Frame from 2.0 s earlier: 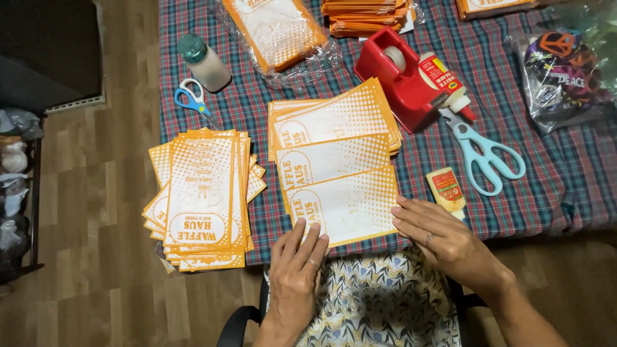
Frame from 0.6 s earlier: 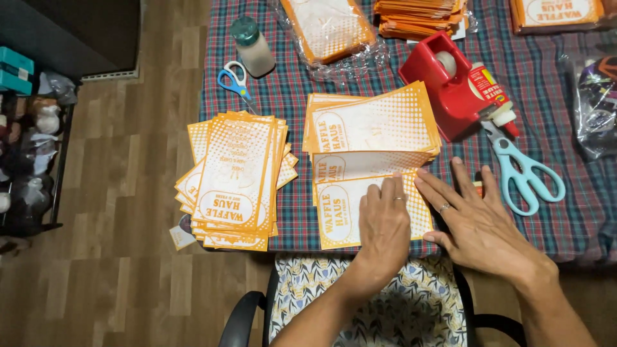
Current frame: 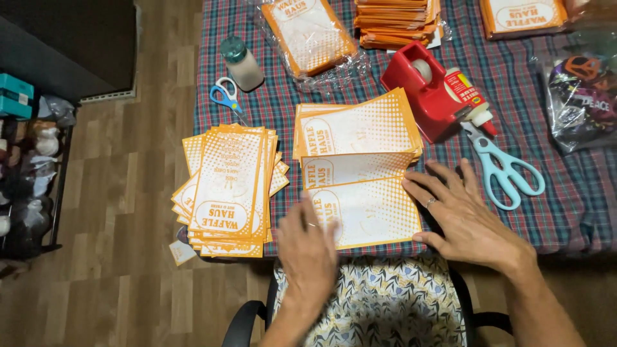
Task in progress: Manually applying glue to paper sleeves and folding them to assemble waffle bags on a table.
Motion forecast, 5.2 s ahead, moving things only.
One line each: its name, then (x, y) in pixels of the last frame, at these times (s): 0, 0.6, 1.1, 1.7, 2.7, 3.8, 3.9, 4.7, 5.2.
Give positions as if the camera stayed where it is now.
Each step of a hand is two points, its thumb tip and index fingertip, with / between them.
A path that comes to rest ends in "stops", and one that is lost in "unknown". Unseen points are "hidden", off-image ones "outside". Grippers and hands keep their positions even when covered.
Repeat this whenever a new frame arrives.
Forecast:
small yellow glue bottle with blue tip: (466, 194) (466, 194) (466, 194) (466, 194) (466, 194) (448, 195) (439, 194) (440, 207) (422, 232)
orange and white waffle sleeve: (364, 212) (227, 174) stops
orange and white waffle sleeve: (357, 168) (352, 203) (376, 209) (369, 213) (366, 225) (353, 197) (351, 193) (350, 189) (348, 188)
left hand: (339, 217)/(304, 194) (196, 238)/(203, 205) (384, 253)/(382, 234) (371, 241)/(374, 239) (371, 229)/(364, 224) (387, 209)/(382, 188) (387, 211)/(380, 184) (391, 230)/(379, 182) (374, 210)/(381, 191)
right hand: (416, 236)/(404, 185) (385, 178)/(394, 172) (414, 184)/(417, 170) (459, 217)/(463, 204) (416, 250)/(441, 213) (444, 200)/(456, 182) (427, 199)/(437, 185) (433, 211)/(438, 199) (418, 241)/(424, 223)

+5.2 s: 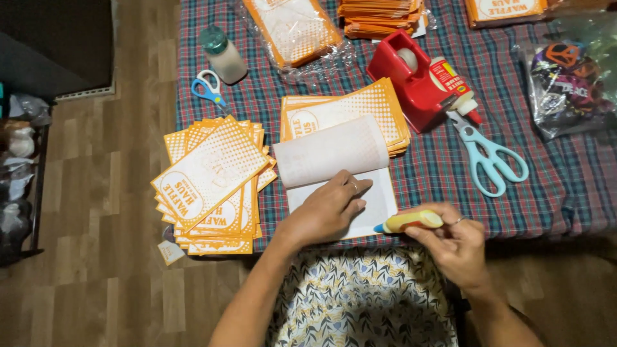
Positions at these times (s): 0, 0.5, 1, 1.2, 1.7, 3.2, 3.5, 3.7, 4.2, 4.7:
small yellow glue bottle with blue tip: (412, 222) (327, 240) (443, 187) (441, 176) (445, 179) stops
orange and white waffle sleeve: (337, 180) (338, 174) (336, 182) (346, 181) (347, 188) (347, 205) (356, 226) (376, 263) (362, 207) (345, 199)
left hand: (363, 201)/(371, 182) (356, 195)/(369, 186) (370, 204)/(372, 192) (376, 179)/(327, 121) (307, 227)/(290, 209) (333, 257)/(326, 231) (324, 255)/(323, 244) (325, 264)/(324, 250) (317, 238)/(312, 229) (374, 246)/(378, 227)
right hand: (408, 230)/(414, 212) (324, 252)/(329, 230) (443, 176)/(459, 159) (440, 177)/(456, 145) (458, 178)/(466, 163) (393, 252)/(384, 223) (411, 253)/(410, 238) (427, 252)/(424, 236) (433, 237)/(423, 220) (402, 225)/(393, 215)

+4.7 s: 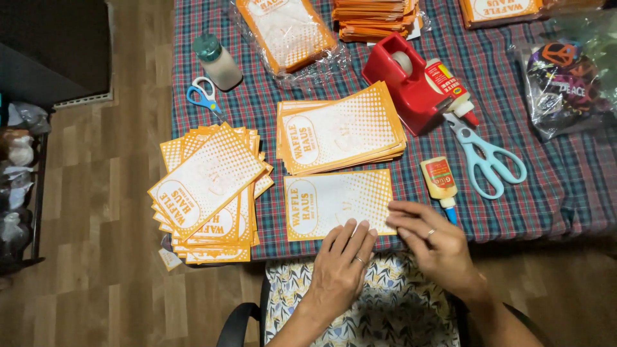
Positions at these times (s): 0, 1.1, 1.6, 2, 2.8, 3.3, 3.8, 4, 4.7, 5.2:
small yellow glue bottle with blue tip: (440, 182) (440, 182) (440, 182) (440, 182) (440, 182) (440, 182) (440, 182) (440, 182) (435, 181) (426, 167)
orange and white waffle sleeve: (340, 203) (338, 208) (337, 208) (306, 210) (196, 178) stops
orange and white waffle sleeve: (340, 128) (340, 128) (340, 128) (338, 141) (349, 209) (351, 208) (351, 209) (352, 208) (342, 184) (345, 187)
left hand: (371, 250)/(374, 231) (343, 198)/(340, 181) (343, 234)/(317, 201) (254, 258)/(269, 225) (351, 242)/(355, 234) (352, 232)/(350, 230) (390, 254)/(396, 240) (359, 235)/(367, 243) (384, 209)/(374, 178) (392, 218)/(378, 181)
right hand: (398, 229)/(389, 219) (370, 198)/(372, 170) (373, 164)/(369, 150) (393, 153)/(371, 148) (416, 229)/(412, 212) (435, 228)/(418, 225) (418, 235)/(391, 214) (441, 201)/(461, 170) (432, 187)/(444, 169) (423, 170)/(431, 158)

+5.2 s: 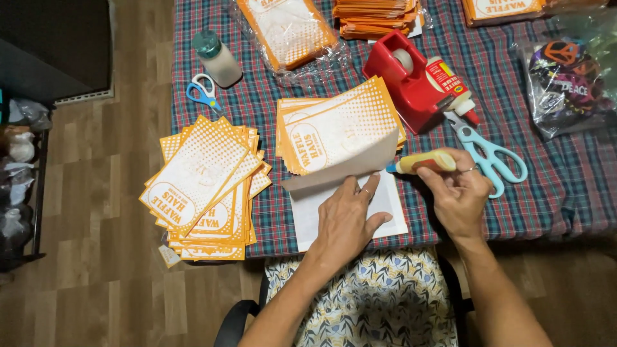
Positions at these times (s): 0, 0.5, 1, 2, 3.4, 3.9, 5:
small yellow glue bottle with blue tip: (424, 163) (437, 212) (384, 234) (435, 190) hidden (433, 190) (433, 190)
orange and white waffle sleeve: (342, 182) (341, 180) (339, 179) (340, 203) (346, 207) (343, 210) (325, 228)
orange and white waffle sleeve: (340, 123) (340, 123) (340, 123) (340, 123) (340, 123) (340, 123) (329, 138)
left hand: (390, 214)/(376, 177) (389, 215)/(374, 172) (363, 202)/(375, 187) (326, 279)/(315, 283) (321, 254)/(323, 242) (367, 199)/(367, 168) (288, 246)/(312, 229)
right hand: (421, 166)/(429, 154) (438, 220)/(441, 204) (383, 241)/(386, 223) (447, 194)/(455, 164) (402, 228)/(390, 184) (404, 230)/(384, 178) (383, 151)/(367, 150)

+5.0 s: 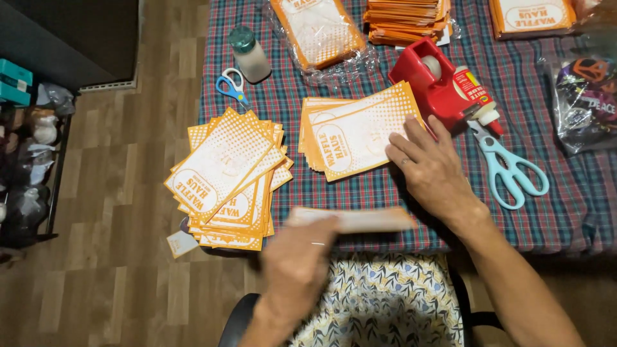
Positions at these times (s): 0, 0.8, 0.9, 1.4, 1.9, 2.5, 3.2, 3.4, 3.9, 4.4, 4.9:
small yellow glue bottle with blue tip: (466, 186) (466, 186) (466, 186) (466, 186) (466, 186) (466, 186) (492, 188) (478, 182) (473, 160) (482, 208) (425, 226)
orange and white waffle sleeve: (350, 220) (221, 167) stops
orange and white waffle sleeve: (365, 131) (378, 196) (379, 194) (383, 191) (380, 191) (385, 194) (380, 185) (380, 174) (382, 177) (379, 177) (383, 190)
left hand: (315, 233)/(338, 219) (357, 230)/(373, 217) (360, 229)/(373, 218) (379, 219)/(365, 213) (363, 218)/(364, 215) (420, 255)/(423, 246) (404, 207)/(394, 185) (406, 208)/(401, 168) (410, 215)/(402, 170) (410, 214)/(398, 180) (391, 200)/(391, 193)
right hand: (408, 152)/(392, 150) (430, 223)/(425, 205) (436, 226)/(431, 207) (464, 234)/(435, 227) (465, 223)/(447, 222) (409, 241)/(396, 199) (471, 201)/(486, 182) (463, 191)/(475, 178) (456, 167)/(471, 156) (470, 222)/(479, 209) (410, 237)/(417, 221)

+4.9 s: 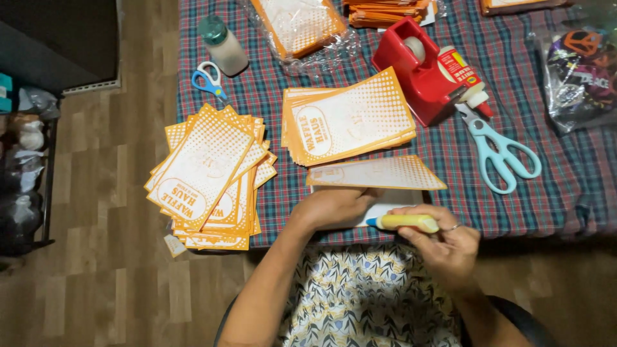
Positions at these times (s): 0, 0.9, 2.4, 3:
small yellow glue bottle with blue tip: (405, 223) (469, 189) hidden hidden
orange and white waffle sleeve: (371, 181) (370, 193) (368, 190) (363, 192)
left hand: (379, 192)/(380, 184) (380, 251)/(382, 251) (330, 230)/(343, 220) (405, 183)/(392, 159)
right hand: (398, 230)/(405, 213) (462, 189)/(477, 159) (421, 217)/(407, 175) (419, 222)/(409, 161)

